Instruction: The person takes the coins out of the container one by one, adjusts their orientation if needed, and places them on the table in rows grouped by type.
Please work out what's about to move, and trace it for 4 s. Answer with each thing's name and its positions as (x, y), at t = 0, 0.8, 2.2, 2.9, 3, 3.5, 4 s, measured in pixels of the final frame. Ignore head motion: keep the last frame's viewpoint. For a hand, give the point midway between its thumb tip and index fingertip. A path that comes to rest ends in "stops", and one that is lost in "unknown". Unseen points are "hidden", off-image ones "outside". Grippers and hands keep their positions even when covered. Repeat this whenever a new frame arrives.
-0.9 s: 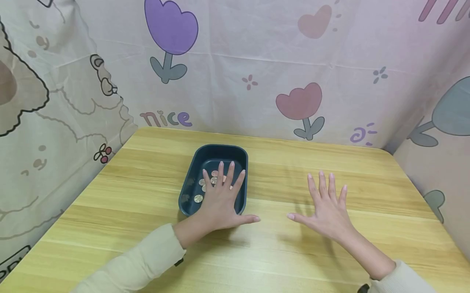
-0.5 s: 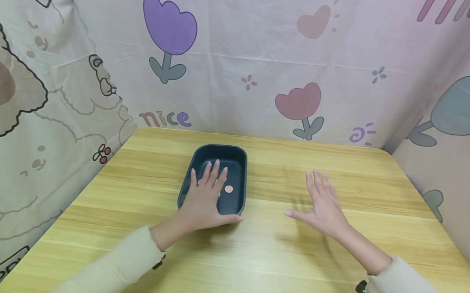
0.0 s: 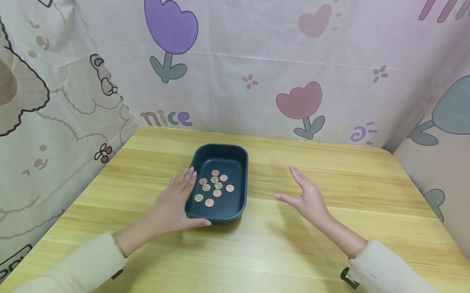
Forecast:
copper coin: (209, 203) (209, 203) (210, 203) (212, 192) (216, 188) (242, 180) (261, 181)
left hand: (197, 200) (188, 201) unknown
right hand: (280, 182) (220, 178) (204, 205) (210, 191) (215, 188) (241, 181) (260, 183)

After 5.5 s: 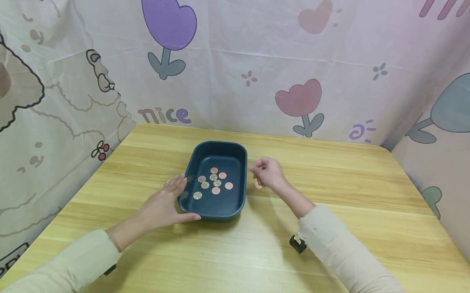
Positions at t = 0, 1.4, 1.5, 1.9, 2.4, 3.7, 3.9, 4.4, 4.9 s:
gold coin: (198, 195) (197, 195) (197, 196) (199, 198) (205, 193) (258, 199) (259, 204) stops
right hand: (247, 171) (190, 196) (191, 195) (195, 200) (202, 191) (258, 201) (259, 205) (258, 206) (251, 184)

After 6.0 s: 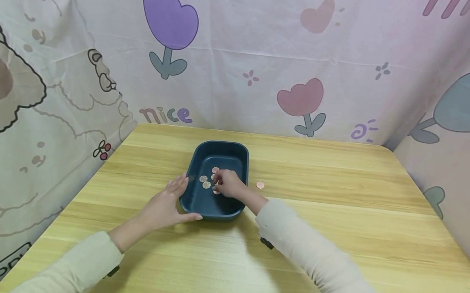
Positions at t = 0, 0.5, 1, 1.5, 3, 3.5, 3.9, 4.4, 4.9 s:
copper coin: (216, 191) (216, 190) (216, 193) (214, 189) (274, 184) stops
right hand: (208, 187) (210, 190) (211, 196) (211, 186) (273, 185) (275, 187) (272, 178) (245, 168) (215, 166)

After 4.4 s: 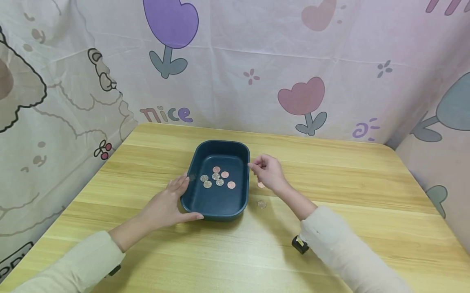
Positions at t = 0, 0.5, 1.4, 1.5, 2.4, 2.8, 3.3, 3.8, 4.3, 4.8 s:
gold coin: (220, 182) (220, 182) (218, 183) (218, 185) (224, 172) (238, 172) (263, 184) (278, 203) (278, 205) (278, 207)
right hand: (246, 167) (215, 165) (213, 185) (213, 186) (221, 170) (235, 172) (262, 185) (278, 204) (278, 206) (271, 188)

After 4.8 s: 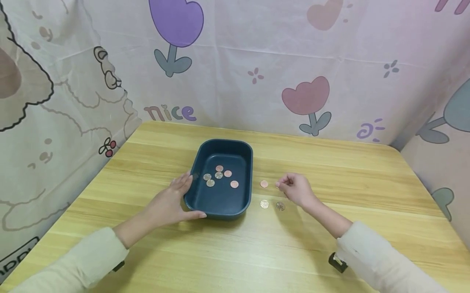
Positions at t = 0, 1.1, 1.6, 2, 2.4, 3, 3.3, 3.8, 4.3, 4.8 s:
copper coin: (234, 184) hidden hidden hidden (226, 188) (226, 178) (239, 177) (269, 176) (289, 181) (293, 185)
right hand: (274, 187) (220, 180) (228, 183) (226, 184) (221, 189) (222, 177) (237, 176) (269, 177) (289, 181) (293, 187)

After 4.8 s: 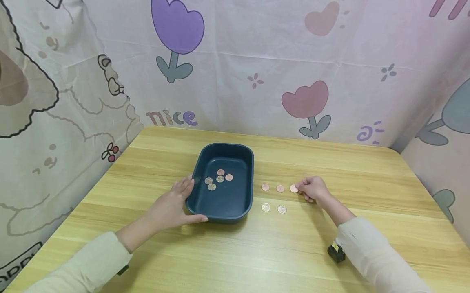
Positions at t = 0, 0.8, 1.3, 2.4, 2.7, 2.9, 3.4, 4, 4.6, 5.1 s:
copper coin: (229, 177) (229, 177) (229, 177) (229, 177) (227, 177) (227, 177) (227, 178) (225, 176) (234, 169) (261, 172)
right hand: (294, 190) (286, 173) (247, 158) (222, 174) (223, 176) (222, 177) (222, 181) (222, 176) (232, 170) (260, 173)

